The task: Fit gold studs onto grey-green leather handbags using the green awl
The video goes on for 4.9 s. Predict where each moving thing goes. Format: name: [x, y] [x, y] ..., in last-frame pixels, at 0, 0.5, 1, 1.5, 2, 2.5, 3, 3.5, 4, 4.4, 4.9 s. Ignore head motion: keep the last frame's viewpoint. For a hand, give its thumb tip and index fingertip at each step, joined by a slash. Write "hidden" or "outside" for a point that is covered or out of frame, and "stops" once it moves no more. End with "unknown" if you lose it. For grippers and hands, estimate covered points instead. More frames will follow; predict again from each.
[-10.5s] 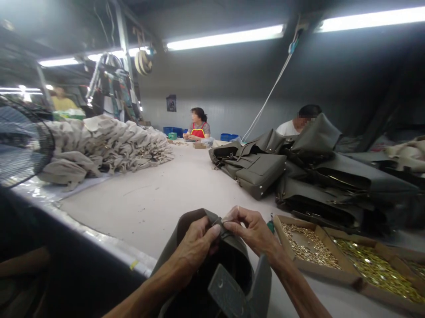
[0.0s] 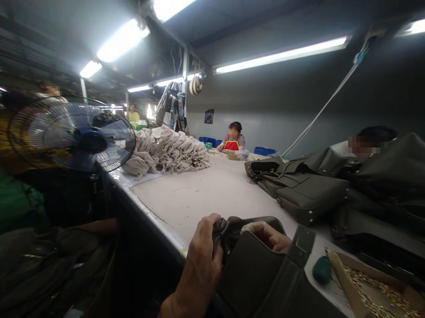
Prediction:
grey-green leather handbag: [269, 274] [255, 266] [245, 275] [247, 279] [234, 271] [240, 275] [244, 279] [246, 275] [245, 278] [245, 280] [246, 286]
left hand: [216, 235]/[222, 219] [212, 227]/[224, 212] [202, 221]/[207, 214] [197, 230]/[201, 224] [197, 233]/[202, 226] [198, 236]/[200, 228] [200, 236]/[202, 228] [204, 233]/[203, 226] [204, 231]/[202, 230] [204, 231]/[204, 228] [202, 237]/[201, 230]

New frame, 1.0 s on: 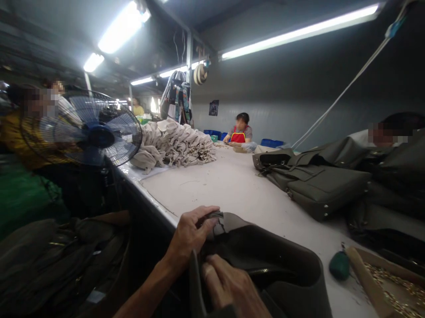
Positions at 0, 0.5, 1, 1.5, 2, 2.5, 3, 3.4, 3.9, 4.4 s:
grey-green leather handbag: [266, 274] [269, 279] [255, 271] [262, 275] [265, 279] [266, 274] [266, 277] [266, 279] [267, 285] [276, 292]
left hand: [217, 217]/[221, 209] [212, 226]/[215, 220] [213, 229]/[217, 222] [213, 232]/[215, 223] [216, 232]/[216, 223] [219, 229]/[217, 221] [220, 227]/[216, 225] [220, 227]/[218, 224] [217, 233]/[214, 225] [222, 231]/[220, 227]
right hand: [205, 276]/[202, 287] [225, 249]/[221, 253] [220, 244]/[219, 246] [221, 242]/[221, 247] [223, 241]/[234, 252] [224, 238]/[231, 245] [224, 241]/[230, 247] [225, 240]/[229, 243] [224, 239]/[232, 245] [231, 255]/[233, 248]

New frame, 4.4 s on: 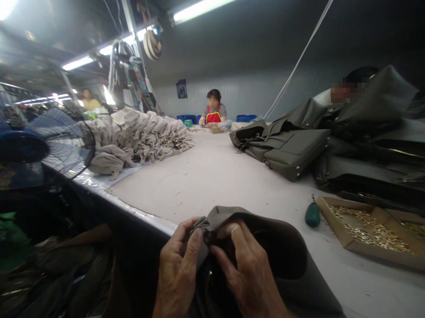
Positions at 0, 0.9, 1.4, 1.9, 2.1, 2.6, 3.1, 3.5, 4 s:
grey-green leather handbag: [266, 269] [271, 263] [274, 259] [252, 260] [252, 261] [254, 254] [256, 253] [261, 262] [276, 272]
green-handled awl: [313, 213] [303, 206] [298, 203] [286, 221] [275, 238] [273, 241] [281, 242] [272, 237] [258, 229]
right hand: [218, 245]/[218, 239] [308, 196]/[293, 193] [306, 210]/[299, 205] unknown

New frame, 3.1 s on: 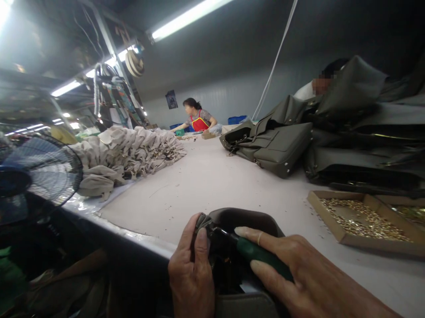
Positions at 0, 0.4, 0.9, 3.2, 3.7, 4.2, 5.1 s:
grey-green leather handbag: [239, 265] [245, 274] [260, 283] [188, 239] [188, 238] [219, 257] [224, 268]
green-handled awl: [254, 252] [246, 248] [234, 240] hidden hidden hidden [225, 238]
left hand: [200, 228]/[198, 218] [206, 223]/[204, 213] [208, 220]/[202, 209] [191, 239]/[178, 214] [190, 234]/[179, 210] [185, 219]/[185, 204] [180, 207]/[182, 207]
right hand: [258, 259]/[237, 234] [256, 256]/[231, 225] [237, 238]/[224, 231] unknown

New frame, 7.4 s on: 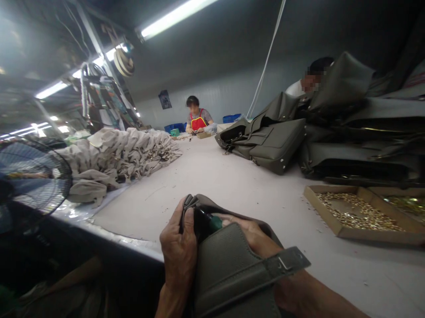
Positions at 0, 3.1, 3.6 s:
green-handled awl: [215, 223] [264, 188] hidden

